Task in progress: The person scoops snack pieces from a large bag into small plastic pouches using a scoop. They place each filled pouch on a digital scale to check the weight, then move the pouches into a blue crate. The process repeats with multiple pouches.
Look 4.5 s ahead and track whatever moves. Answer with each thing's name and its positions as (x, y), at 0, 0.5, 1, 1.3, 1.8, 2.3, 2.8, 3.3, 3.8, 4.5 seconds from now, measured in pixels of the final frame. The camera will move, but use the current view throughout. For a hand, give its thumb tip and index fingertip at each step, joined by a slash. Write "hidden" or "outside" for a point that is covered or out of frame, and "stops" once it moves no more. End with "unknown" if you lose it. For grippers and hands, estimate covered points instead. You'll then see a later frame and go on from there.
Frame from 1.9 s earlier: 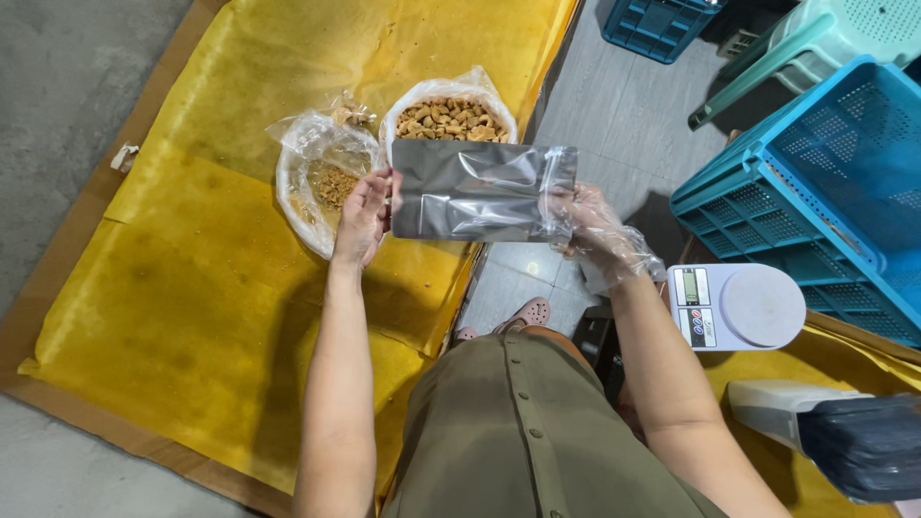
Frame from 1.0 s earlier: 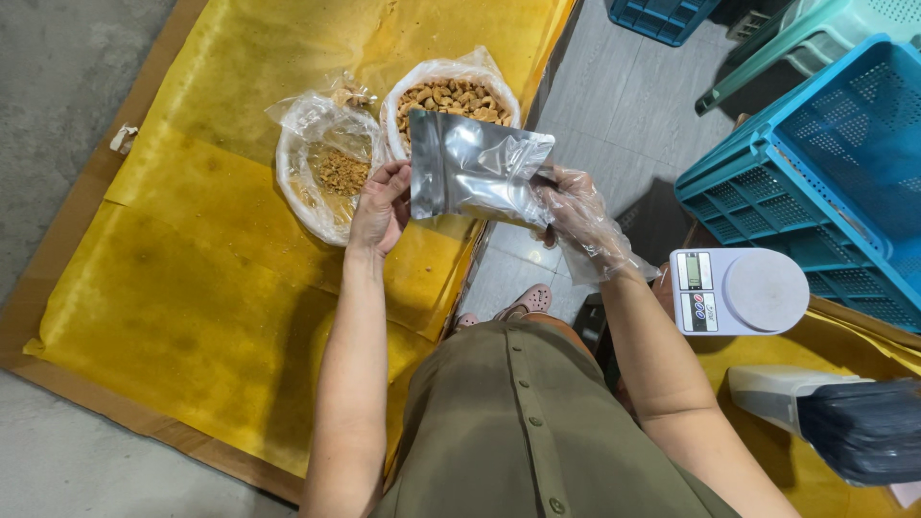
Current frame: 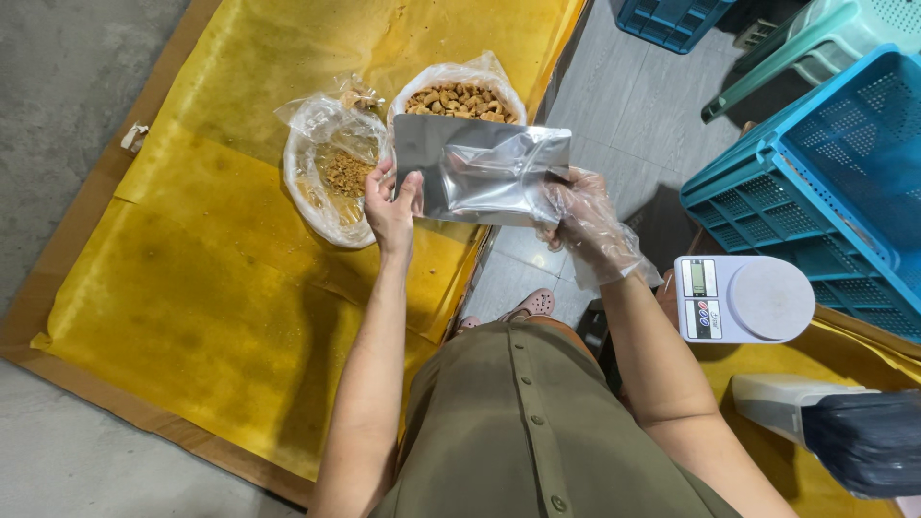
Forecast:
silver and clear plastic pouch: (481, 171) (466, 170) (466, 174) (470, 176) (486, 186) (480, 173) (475, 26) (380, 78) (381, 104) (390, 121)
large plastic bag of snack pieces: (458, 105) (458, 105) (458, 105) (458, 105) (458, 105) (458, 105) (458, 105) (457, 135) (439, 121) (443, 129)
left hand: (414, 176)/(394, 164) (400, 170)/(387, 161) (398, 169)/(394, 166) (401, 173)/(398, 174) (396, 181)/(410, 177) (388, 188)/(405, 190) (456, 30)/(463, 27) (369, 99)/(355, 58) (372, 124)/(362, 93) (382, 140)/(371, 107)
right hand: (535, 180)/(533, 190) (525, 194)/(510, 190) (518, 196)/(502, 185) (522, 204)/(503, 187) (559, 185)/(551, 187) (543, 165)/(531, 163) (492, 7)/(466, 1) (480, 78)/(490, 48) (460, 50)/(447, 36) (463, 58)/(458, 47)

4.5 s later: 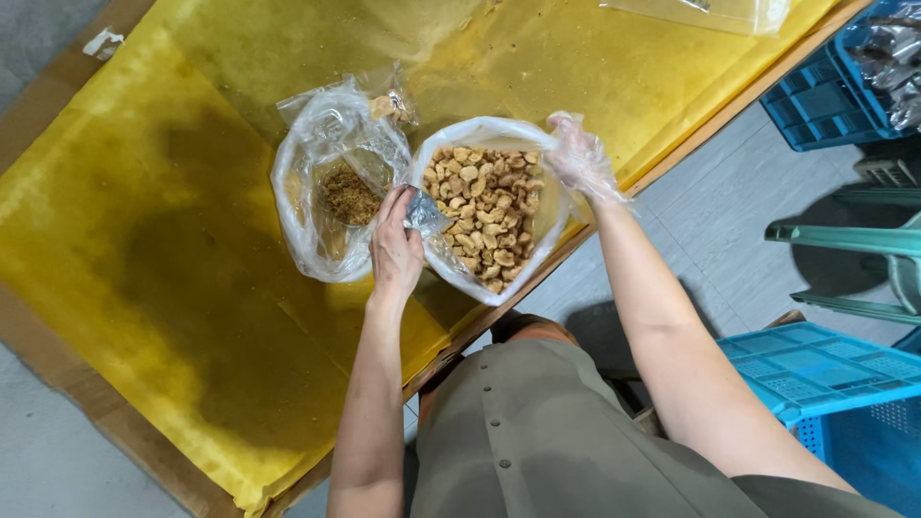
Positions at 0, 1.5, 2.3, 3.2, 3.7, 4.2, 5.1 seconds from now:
silver and clear plastic pouch: (423, 214) (446, 209) (515, 196) (508, 196) (484, 218) (464, 221) (482, 211)
handful of snack pieces: hidden (519, 183) (555, 171) (527, 186) hidden hidden hidden
left hand: (405, 233)/(407, 188) (436, 223)/(428, 183) (520, 222)/(501, 167) (515, 210)/(502, 164) (474, 227)/(475, 183) (452, 237)/(448, 197) (472, 234)/(469, 182)
right hand: (549, 153)/(551, 131) (496, 189)/(499, 184) (575, 163)/(586, 142) (543, 170)/(536, 180) (544, 226)/(547, 187) (535, 255)/(531, 195) (532, 212)/(535, 170)

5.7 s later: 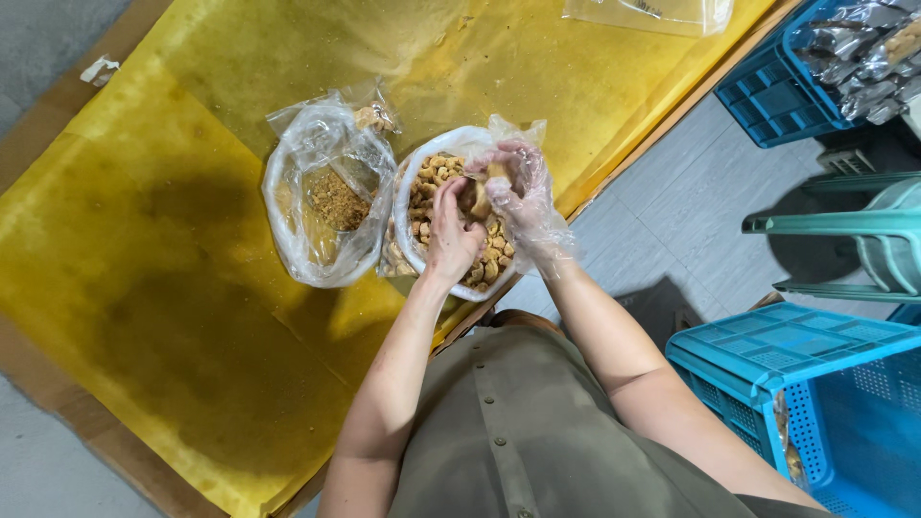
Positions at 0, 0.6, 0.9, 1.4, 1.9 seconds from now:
silver and clear plastic pouch: (473, 200) (468, 208) (445, 228) (427, 225) (425, 229)
left hand: (477, 223)/(463, 172) (455, 228)/(456, 193) (432, 239)/(434, 200) (410, 245)/(412, 208) (413, 247)/(413, 211)
right hand: (490, 186)/(500, 149) (502, 167)/(508, 151) (505, 185)/(505, 170) (489, 180)/(502, 146) (491, 221)/(489, 196)

